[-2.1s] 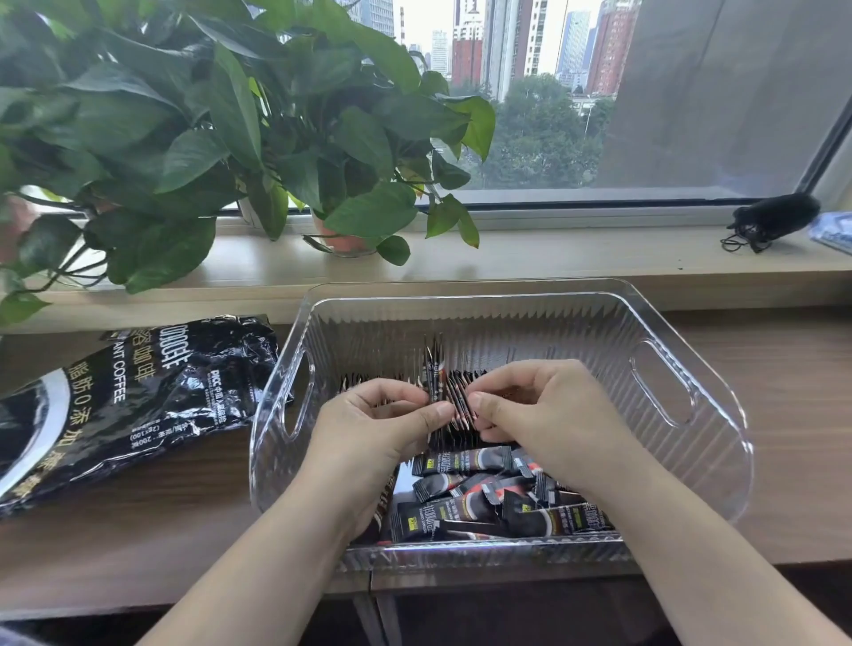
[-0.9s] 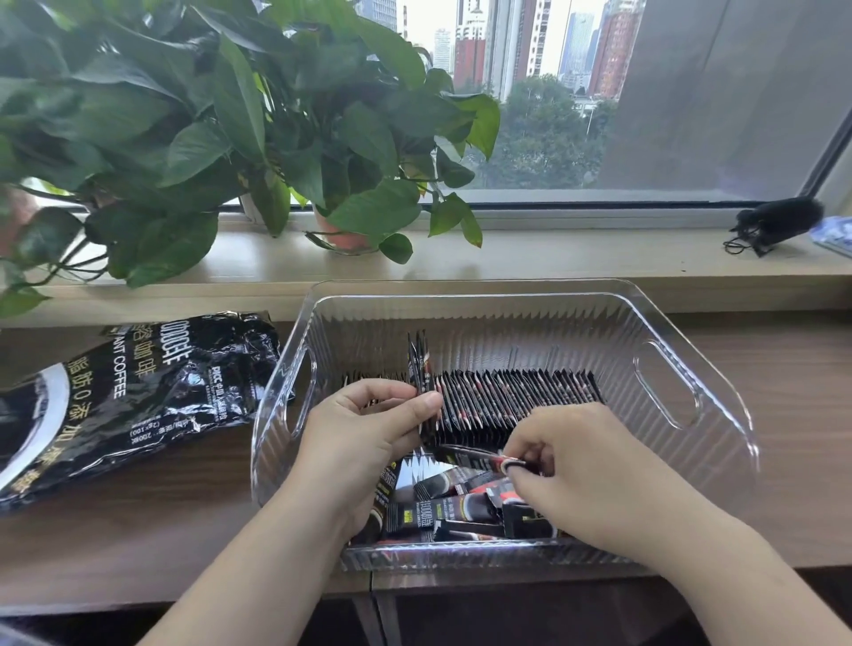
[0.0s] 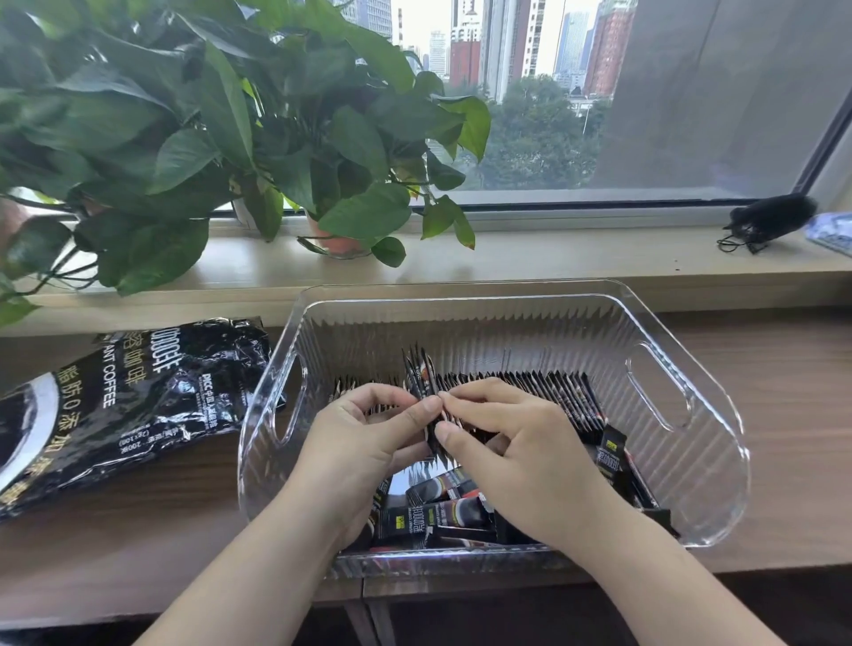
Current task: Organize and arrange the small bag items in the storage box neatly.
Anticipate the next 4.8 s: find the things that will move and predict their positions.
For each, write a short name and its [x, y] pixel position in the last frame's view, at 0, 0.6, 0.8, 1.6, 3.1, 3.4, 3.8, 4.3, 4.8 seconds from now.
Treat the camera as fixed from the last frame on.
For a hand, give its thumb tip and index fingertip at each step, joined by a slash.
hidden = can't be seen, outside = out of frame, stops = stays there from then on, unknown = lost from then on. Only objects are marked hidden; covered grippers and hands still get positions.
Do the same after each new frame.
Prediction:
stack of black coffee sachets: [429, 400] [412, 440] [412, 445] [418, 451] [418, 435] [413, 427] [411, 424] [423, 421] [405, 425]
left hand: [442, 404]/[422, 405] [425, 442]/[400, 427] [430, 449]/[399, 431] [443, 458]/[407, 437] [443, 436]/[430, 436] [434, 428]/[405, 418] [430, 427]/[406, 419] [436, 424]/[421, 417] [430, 426]/[412, 422]
right hand: [444, 423]/[433, 394] [414, 429]/[419, 436] [422, 441]/[425, 447] [430, 460]/[428, 456] [433, 462]/[420, 444] [443, 446]/[423, 435] [426, 438]/[425, 425] [434, 424]/[425, 432] [425, 434]/[415, 427]

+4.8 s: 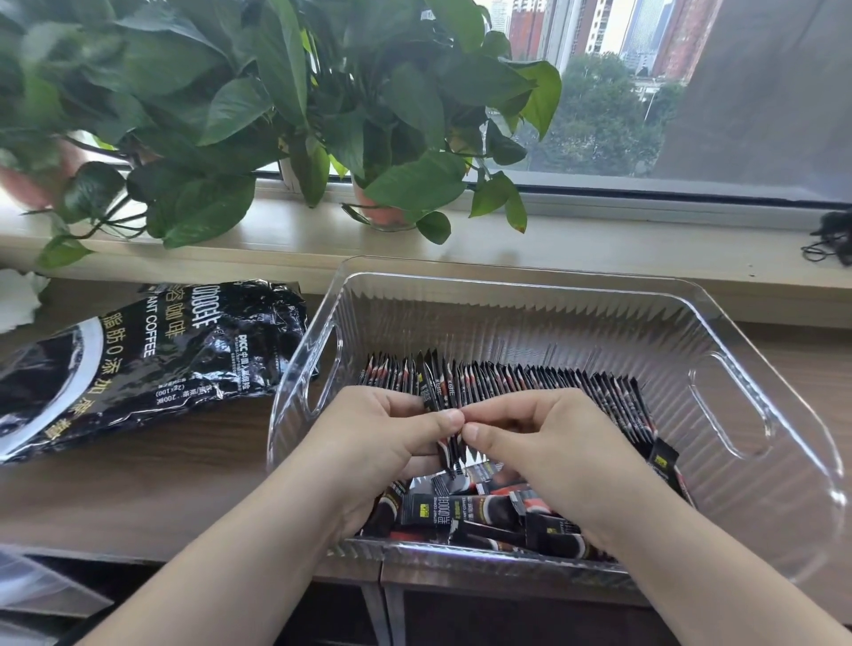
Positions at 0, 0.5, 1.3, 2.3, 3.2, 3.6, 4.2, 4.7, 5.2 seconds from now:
stack of black coffee sachets: [442, 413] [424, 392] [431, 441] [423, 471] [413, 483] [414, 484] [413, 470] hidden hidden
black coffee stick sachet: [459, 509] [450, 510] [458, 418] [433, 458] [421, 485] [422, 491] hidden hidden hidden
black coffee stick sachet: hidden hidden [472, 515] [472, 515] [472, 515] [472, 515] [472, 515] [450, 517] [472, 465]
left hand: [468, 418]/[449, 411] [455, 397]/[452, 401] [462, 458]/[431, 444] [404, 449]/[400, 466] [403, 453]/[398, 460] [410, 475]/[399, 464] [430, 471]/[407, 454] [433, 440]/[410, 445] [407, 480]/[393, 479]
right hand: [463, 426]/[453, 417] [428, 517]/[434, 491] [468, 410]/[487, 458] [423, 447]/[439, 473] [410, 455]/[429, 503] [397, 457]/[426, 479] [431, 465]/[433, 478] [444, 523]/[458, 501] [470, 453]/[481, 468]

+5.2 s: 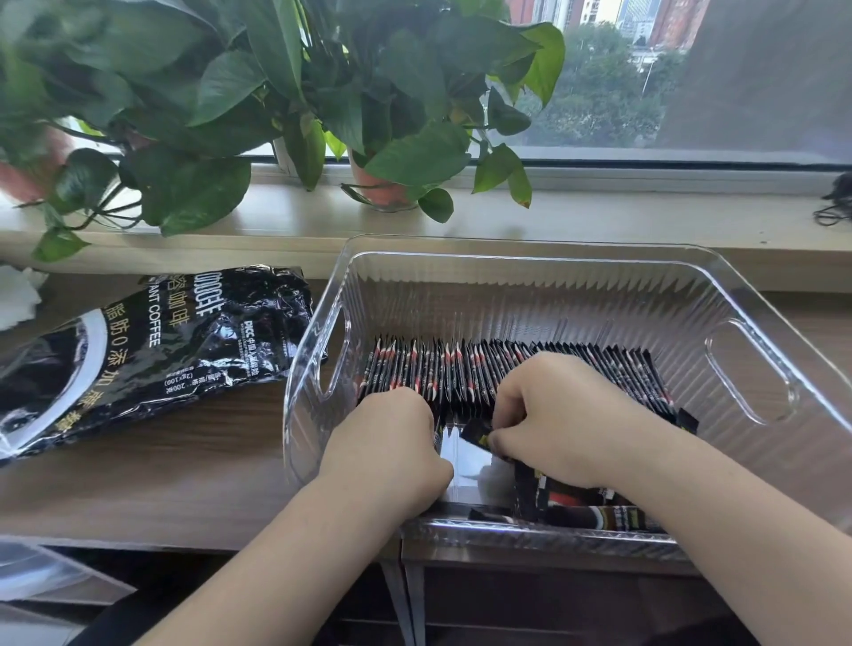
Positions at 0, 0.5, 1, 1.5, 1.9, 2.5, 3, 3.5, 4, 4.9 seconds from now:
black coffee stick sachet: [490, 441] [490, 397] [449, 465] [456, 454] [462, 462] [464, 464] [450, 461] [435, 460] [438, 459] hidden
left hand: [423, 459]/[409, 459] [422, 453]/[409, 459] [442, 439]/[414, 444] [455, 438]/[417, 444] [454, 435]/[424, 441] [449, 449]/[411, 455] [463, 456]/[439, 384] [456, 498]/[428, 361] [456, 493]/[462, 389] [465, 451]/[460, 433]
right hand: [487, 430]/[498, 444] [481, 353]/[493, 368] [449, 430]/[465, 432] [465, 441]/[473, 436] [452, 439]/[464, 441] [449, 441]/[471, 438] [432, 451]/[451, 443] [427, 471]/[449, 468] [431, 471]/[441, 452] [488, 514]/[489, 507]

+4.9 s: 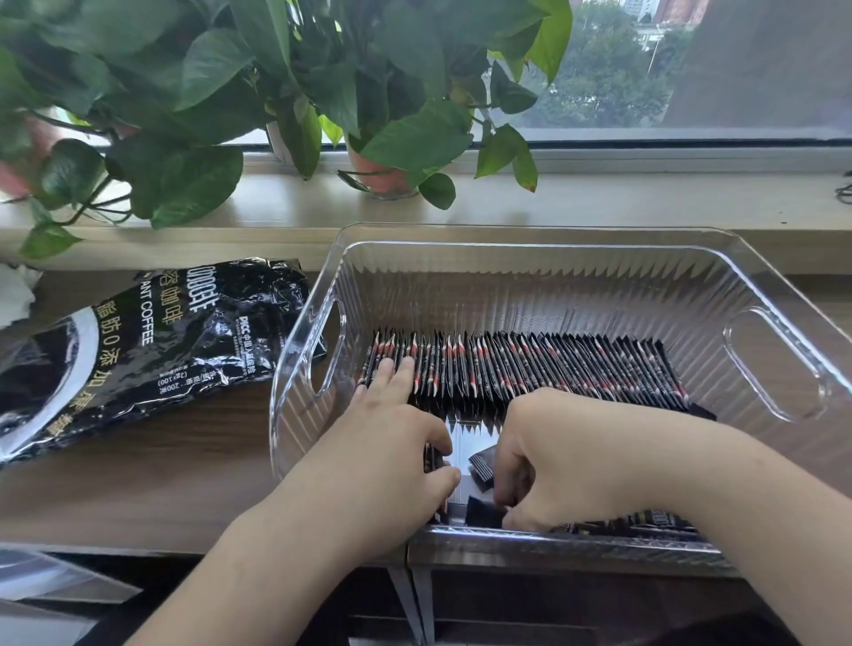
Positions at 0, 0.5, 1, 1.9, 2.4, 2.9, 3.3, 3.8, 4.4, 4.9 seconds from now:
black coffee stick sachet: [490, 514] [487, 454] [435, 456] hidden hidden hidden hidden hidden hidden hidden
black and red coffee sachet: hidden [488, 520] [488, 520] [503, 528] [490, 526] [516, 485] [475, 457] [475, 460] [490, 440] [444, 467]
left hand: [471, 449]/[465, 430] [476, 445]/[467, 436] [467, 466]/[467, 426] [463, 453]/[475, 437] [461, 453]/[474, 438] [463, 455]/[472, 435] [461, 448]/[467, 389] [453, 434]/[447, 371] [453, 435]/[446, 369] [447, 431]/[434, 385]
right hand: [497, 516]/[497, 508] [471, 412]/[494, 440] [435, 448]/[443, 455] [464, 526]/[465, 513] [477, 522]/[491, 514] [543, 479]/[542, 484] [490, 474]/[471, 421] [483, 486]/[468, 426] [505, 464]/[486, 416] [433, 472]/[451, 455]

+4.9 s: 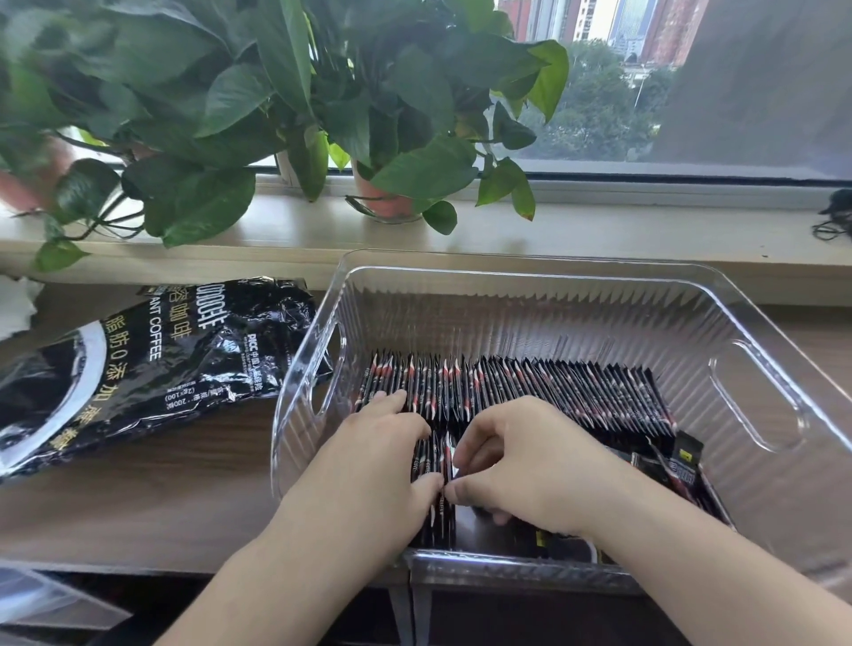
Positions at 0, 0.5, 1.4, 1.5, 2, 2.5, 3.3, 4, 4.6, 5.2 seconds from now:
black coffee stick sachet: [494, 486] [490, 489] [488, 436] [511, 408] [449, 484] hidden hidden hidden hidden hidden
small bunch of black and red coffee sachets: hidden hidden hidden hidden hidden hidden [662, 482] [644, 450] [561, 379] [523, 446]
left hand: [452, 450]/[439, 405] [473, 470]/[478, 410] [470, 454]/[461, 409] [471, 447]/[459, 405] [461, 450]/[454, 415] [500, 480]/[484, 427] [490, 490]/[487, 468] [492, 486]/[489, 465] [490, 484]/[487, 458] [485, 477]/[485, 452]
right hand: [438, 491]/[456, 474] [492, 454]/[472, 457] [499, 442]/[503, 441] [505, 394]/[515, 393] [450, 459]/[468, 471] [527, 426]/[524, 426] [638, 518]/[696, 501] [610, 458]/[682, 463] [520, 353]/[552, 372] [497, 406]/[539, 432]

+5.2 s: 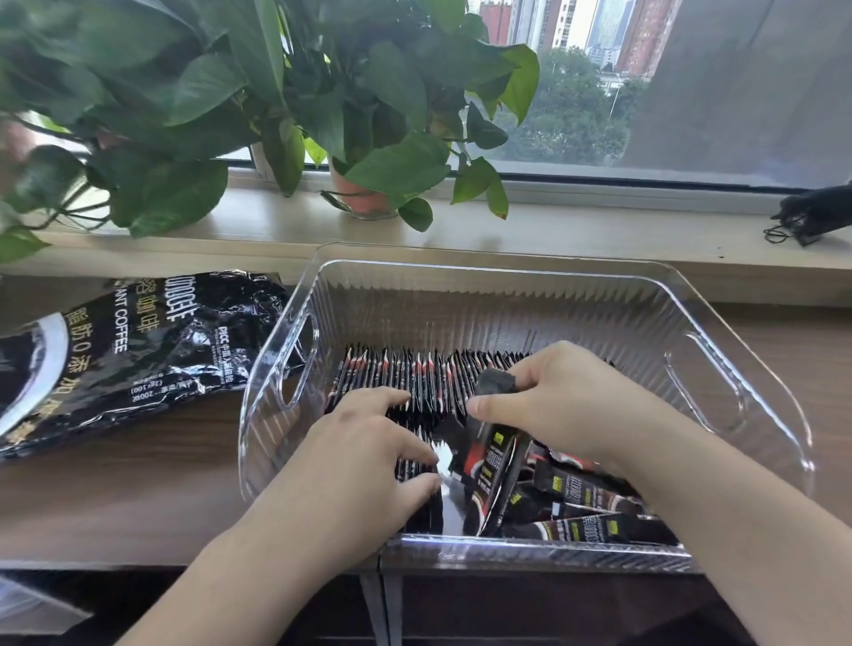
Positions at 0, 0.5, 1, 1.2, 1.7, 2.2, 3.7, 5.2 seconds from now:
small bunch of black and red coffee sachets: [490, 433] [551, 351] [601, 377] [536, 389] [443, 476] [442, 487] [456, 495] [431, 478]
black and red coffee sachet: [503, 486] [503, 486] [503, 486] [503, 486] hidden hidden [499, 498] [450, 481]
left hand: [453, 463]/[453, 440] [451, 461]/[452, 441] [450, 461]/[451, 441] [451, 460]/[452, 440] [446, 461]/[453, 440] [447, 449]/[456, 426] [465, 487]/[499, 469] [414, 458]/[420, 466]
right hand: [465, 394]/[506, 420] [538, 315]/[581, 356] [580, 348]/[620, 373] [520, 353]/[534, 379] [427, 438]/[451, 469] [426, 468]/[428, 456] [515, 477]/[479, 470] [466, 465]/[451, 462]

